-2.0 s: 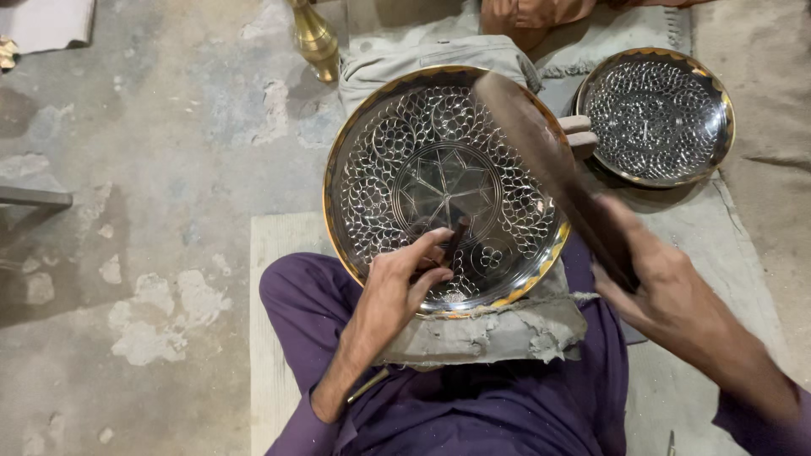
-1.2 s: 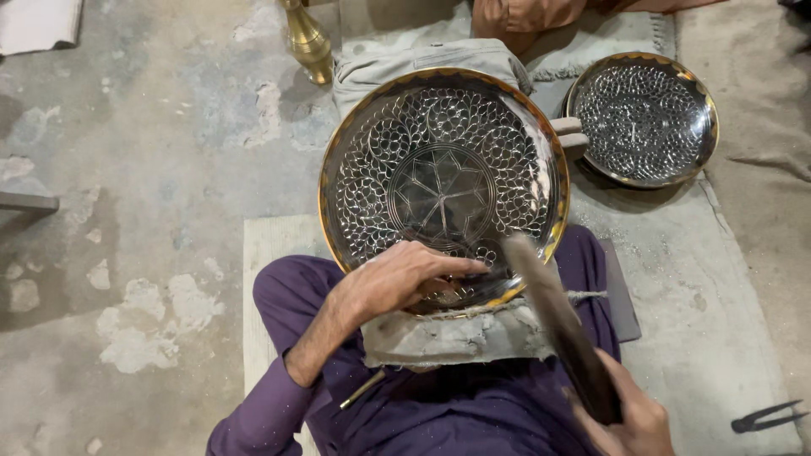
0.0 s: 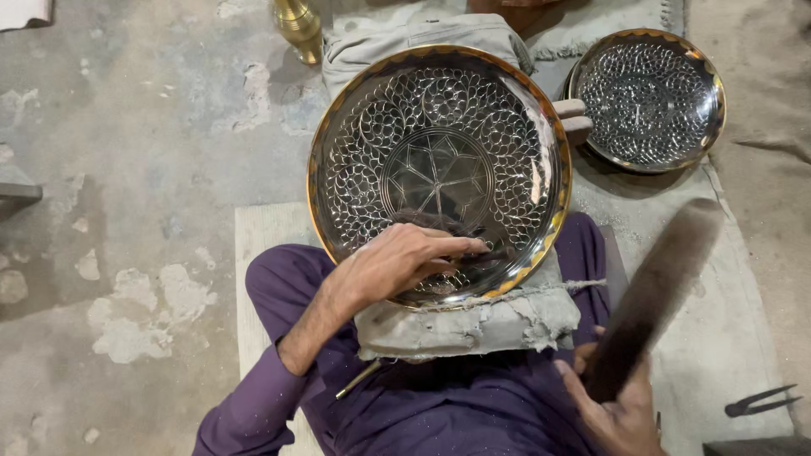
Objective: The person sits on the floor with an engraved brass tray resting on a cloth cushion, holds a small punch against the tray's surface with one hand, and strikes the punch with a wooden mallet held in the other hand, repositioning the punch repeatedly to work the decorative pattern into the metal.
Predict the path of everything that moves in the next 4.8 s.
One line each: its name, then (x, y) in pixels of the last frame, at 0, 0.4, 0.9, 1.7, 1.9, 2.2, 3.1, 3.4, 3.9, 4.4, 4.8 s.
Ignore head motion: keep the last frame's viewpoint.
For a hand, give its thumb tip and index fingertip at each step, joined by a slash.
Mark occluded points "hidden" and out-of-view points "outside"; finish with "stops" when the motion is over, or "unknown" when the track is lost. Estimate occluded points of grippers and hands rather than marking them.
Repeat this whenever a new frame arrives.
long wooden mallet stick: (651, 301) (568, 232) (498, 197) (428, 156) (471, 176) (471, 165) (538, 234) (546, 248) (584, 258) (596, 279) (576, 282)
small dark metal punch: (474, 256) (460, 240) (423, 229) (405, 236) (407, 232) (419, 224) (454, 240) (463, 247) (466, 247) (465, 257) (454, 239)
left hand: (458, 274)/(486, 242) (446, 264)/(463, 222) (428, 253)/(413, 213) (425, 253)/(396, 226) (428, 251)/(401, 220) (431, 251)/(413, 215) (451, 264)/(462, 222) (448, 272)/(472, 231) (449, 273)/(475, 232) (447, 277)/(479, 244) (446, 259)/(471, 224)
right hand: (571, 367)/(593, 348) (600, 321)/(619, 259) (572, 248)/(552, 184) (516, 179)/(465, 121) (520, 169)/(475, 142) (556, 188)/(510, 136) (589, 284)/(583, 231) (587, 297)/(593, 260) (589, 309)/(597, 268) (588, 319)/(596, 286) (599, 330)/(607, 290)

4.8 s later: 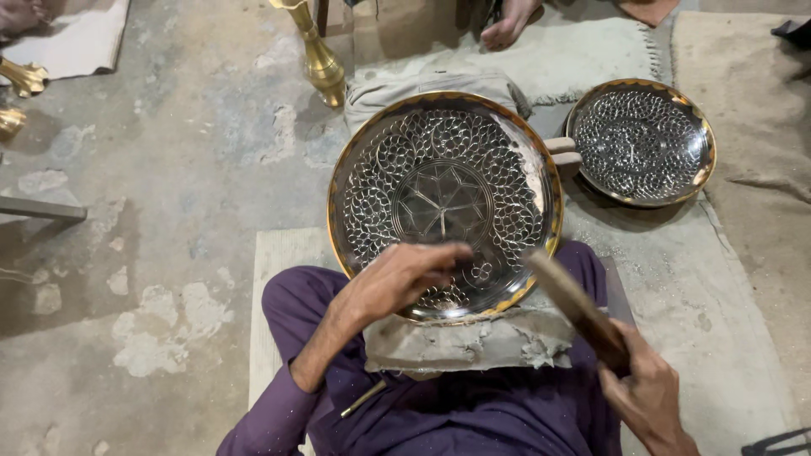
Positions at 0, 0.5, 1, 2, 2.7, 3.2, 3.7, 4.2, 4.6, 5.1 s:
long wooden mallet stick: (580, 312) (580, 292) (568, 287) (489, 211) (453, 187) (472, 210) (505, 207) (552, 222) (579, 249) (598, 287)
small dark metal punch: (459, 262) (482, 274) (476, 269) (438, 246) (418, 251) (425, 253) (451, 245) (464, 259) (472, 263) (475, 273)
left hand: (451, 281)/(475, 248) (463, 290)/(497, 264) (457, 288)/(486, 258) (432, 272)/(428, 233) (437, 268)/(409, 239) (437, 267)/(421, 234) (449, 272)/(443, 232) (460, 279)/(469, 238) (458, 288)/(477, 246) (459, 295)/(482, 259)
right hand: (605, 361)/(612, 320) (611, 333)/(619, 303) (596, 329)/(600, 296) (568, 222)/(512, 194) (526, 203)/(485, 154) (537, 198)/(482, 184) (570, 242)/(546, 194) (582, 284)/(569, 230) (596, 289)/(600, 262) (600, 317)/(610, 289)

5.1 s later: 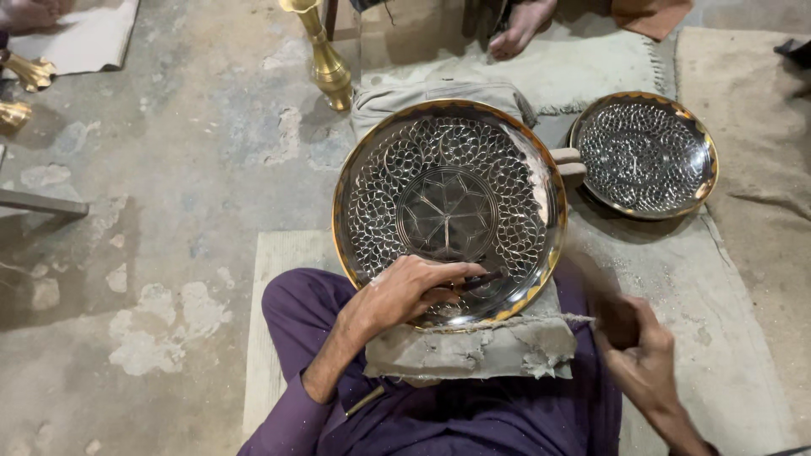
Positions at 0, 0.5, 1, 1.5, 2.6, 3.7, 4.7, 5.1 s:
long wooden mallet stick: (598, 298) (603, 284) (606, 303) (584, 279) (501, 166) (454, 188) (439, 172) (473, 185)
small dark metal punch: (476, 280) (475, 253) (487, 281) (481, 267) (444, 242) (419, 253) (431, 246) (434, 246)
left hand: (460, 302)/(484, 266) (460, 280)/(481, 239) (465, 291)/(502, 269) (459, 284)/(488, 252) (438, 265)/(436, 228) (438, 264)/(412, 242) (444, 268)/(424, 231) (443, 268)/(427, 231)
right hand: (600, 328)/(610, 299) (608, 327)/(622, 300) (589, 321)/(605, 303) (589, 307)/(593, 271) (552, 217)/(541, 160) (526, 207)/(482, 160) (517, 206)/(471, 145) (538, 219)/(502, 171)

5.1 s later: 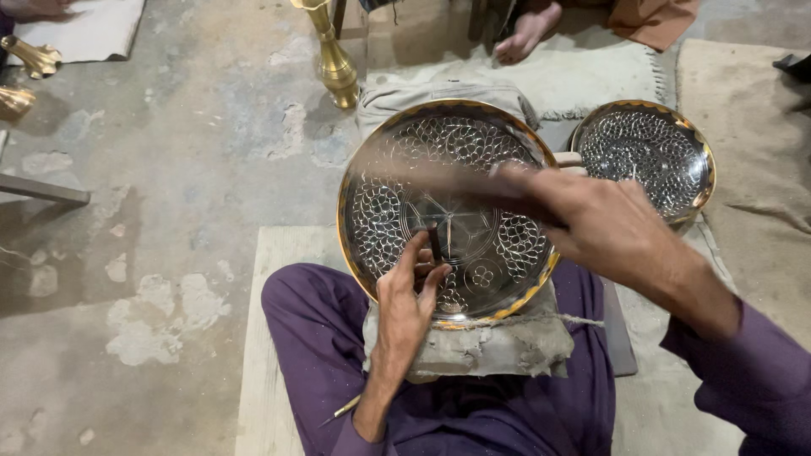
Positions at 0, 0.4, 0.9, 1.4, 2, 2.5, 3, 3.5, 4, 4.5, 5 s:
long wooden mallet stick: (475, 186) (489, 188) (516, 210) (556, 235) (581, 244) (582, 282) (543, 226) (477, 147) (406, 189) (449, 192) (497, 206)
small dark metal punch: (435, 246) (448, 243) (460, 252) (471, 259) (466, 244) (476, 265) (467, 244) (432, 237) (417, 251) stops
left hand: (443, 268)/(428, 230) (446, 268)/(440, 228) (452, 277)/(455, 234) (456, 283)/(474, 243) (458, 268)/(474, 229) (458, 281)/(491, 255) (450, 268)/(465, 228) (438, 259)/(425, 220) (436, 261)/(406, 231) (434, 264)/(403, 230) (433, 263)/(412, 245)
right hand: (538, 221)/(504, 173) (555, 223)/(529, 174) (579, 253)/(560, 203) (586, 284)/(584, 241) (591, 303)/(596, 274) (577, 310)/(590, 282) (572, 282)/(571, 240) (530, 219)/(506, 157) (491, 203)/(454, 158) (519, 193)/(465, 156) (520, 204)/(469, 183)

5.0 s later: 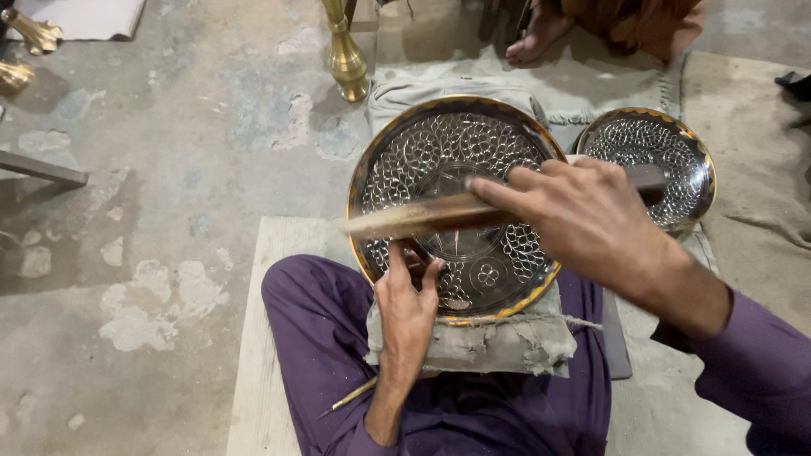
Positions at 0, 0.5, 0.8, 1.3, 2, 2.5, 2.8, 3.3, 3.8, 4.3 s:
long wooden mallet stick: (504, 205) (484, 191) (507, 197) (508, 198) (531, 195) (525, 199) (526, 198) (531, 205) (536, 183) (531, 192)
small dark metal punch: (417, 252) (415, 249) (419, 254) (430, 246) (438, 243) (444, 238) (448, 236) (455, 235) (429, 225) (455, 229)
left hand: (437, 260)/(416, 241) (437, 259)/(407, 236) (439, 260)/(411, 237) (446, 260)/(425, 227) (444, 259)/(430, 223) (449, 262)/(437, 223) (448, 261)/(442, 223) (451, 262)/(447, 220) (437, 251)/(424, 213) (450, 255)/(451, 215)
right hand: (528, 205)/(478, 182) (517, 182)/(473, 158) (522, 194)/(475, 177) (541, 193)/(485, 177) (559, 196)/(511, 172) (554, 202)/(514, 176) (557, 203)/(528, 179) (568, 221)/(546, 183) (575, 228)/(573, 172) (579, 238)/(570, 175)

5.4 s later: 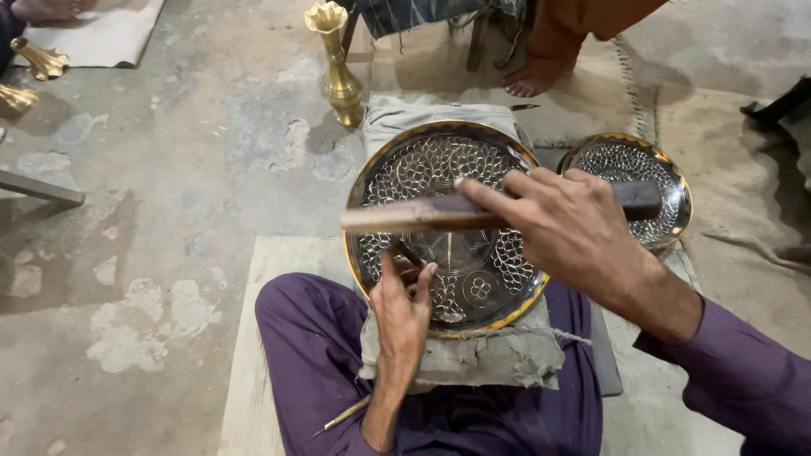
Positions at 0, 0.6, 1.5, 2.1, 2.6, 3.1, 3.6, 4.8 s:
long wooden mallet stick: (501, 210) (486, 202) (464, 188) (522, 208) (545, 216) (653, 304) (620, 317) (604, 275)
small dark metal punch: (409, 256) (412, 260) (427, 251) (431, 248) (433, 248) (288, 282) (299, 297) (461, 256)
left hand: (431, 265)/(405, 243) (434, 267)/(408, 248) (440, 267)/(419, 232) (436, 268)/(424, 231) (439, 267)/(432, 234) (316, 294)/(280, 268) (323, 317)/(284, 282) (447, 278)/(468, 241)
right hand: (518, 201)/(463, 178) (492, 200)/(445, 179) (523, 207)/(482, 158) (545, 208)/(495, 181) (565, 221)/(524, 188) (592, 316)/(612, 307) (554, 333)/(567, 325) (564, 334)/(576, 320)

